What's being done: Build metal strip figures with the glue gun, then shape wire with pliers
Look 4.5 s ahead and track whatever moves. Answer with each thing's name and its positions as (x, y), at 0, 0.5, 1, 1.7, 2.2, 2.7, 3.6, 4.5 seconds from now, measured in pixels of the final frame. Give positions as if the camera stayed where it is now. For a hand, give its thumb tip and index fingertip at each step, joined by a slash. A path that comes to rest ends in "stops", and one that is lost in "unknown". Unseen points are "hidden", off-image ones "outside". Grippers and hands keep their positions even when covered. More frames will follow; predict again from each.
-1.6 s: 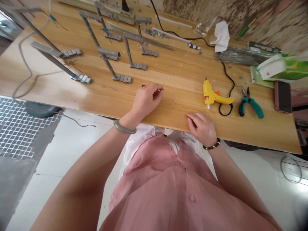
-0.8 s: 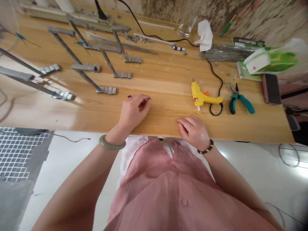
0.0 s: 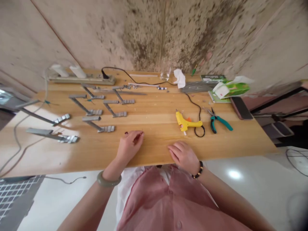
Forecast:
left hand: (142, 135)/(144, 135) (156, 117)/(158, 119) (151, 113)/(153, 112) (151, 114)/(155, 112) (151, 110)/(151, 112) (152, 108)/(150, 112) (153, 111)/(152, 114) (152, 117)/(158, 113)
right hand: (171, 151)/(167, 149) (167, 139)/(164, 138) (158, 111)/(156, 111) (154, 117)/(150, 113) (154, 116)/(150, 110) (153, 111)/(153, 115) (153, 114)/(154, 118) (157, 115)/(156, 117)

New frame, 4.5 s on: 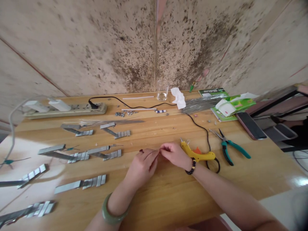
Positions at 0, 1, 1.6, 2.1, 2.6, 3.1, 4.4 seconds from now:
short thin wire piece: (159, 150) (156, 149) (155, 151) (153, 148) stops
left hand: (155, 157)/(162, 152) (157, 153)/(157, 154) (154, 150)/(152, 151) (152, 148)/(155, 152) (153, 149)/(153, 153) stops
right hand: (160, 151)/(159, 156) (161, 148)/(153, 147) (155, 155)/(155, 142) (156, 153)/(154, 145) (158, 153)/(154, 148) (158, 151)/(155, 152) (159, 151)/(156, 151)

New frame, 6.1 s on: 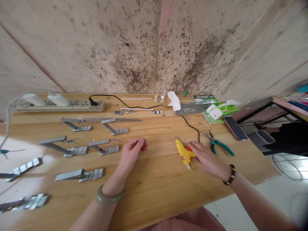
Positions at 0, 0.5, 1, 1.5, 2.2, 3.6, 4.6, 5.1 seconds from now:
yellow hot glue gun: (185, 153) (180, 146) (167, 125) (179, 126) (182, 129) stops
teal-handled pliers: (215, 142) (215, 142) (215, 142) (215, 142) (215, 142) (215, 141) (166, 154) (167, 157)
left hand: (145, 140)/(146, 142) (146, 141)/(146, 142) (145, 141)/(144, 140) (145, 140)/(144, 141) (147, 142)/(147, 143) (147, 143)/(145, 143) (139, 137)/(140, 139) (144, 141)/(145, 144)
right hand: (198, 156)/(187, 146) (189, 151)/(181, 141) (173, 131)/(167, 123) (185, 130)/(179, 121) (169, 128)/(169, 131) (211, 151)/(217, 137) (170, 155)/(164, 157) (172, 158)/(163, 161)

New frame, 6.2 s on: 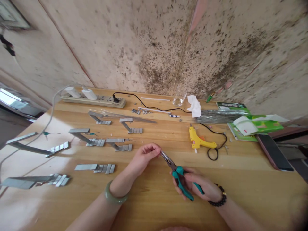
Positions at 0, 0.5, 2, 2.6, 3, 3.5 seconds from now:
left hand: (160, 150)/(159, 153) (161, 150)/(158, 154) (161, 150)/(158, 155) (162, 150)/(159, 155) (155, 143)/(155, 148) (158, 145)/(158, 149)

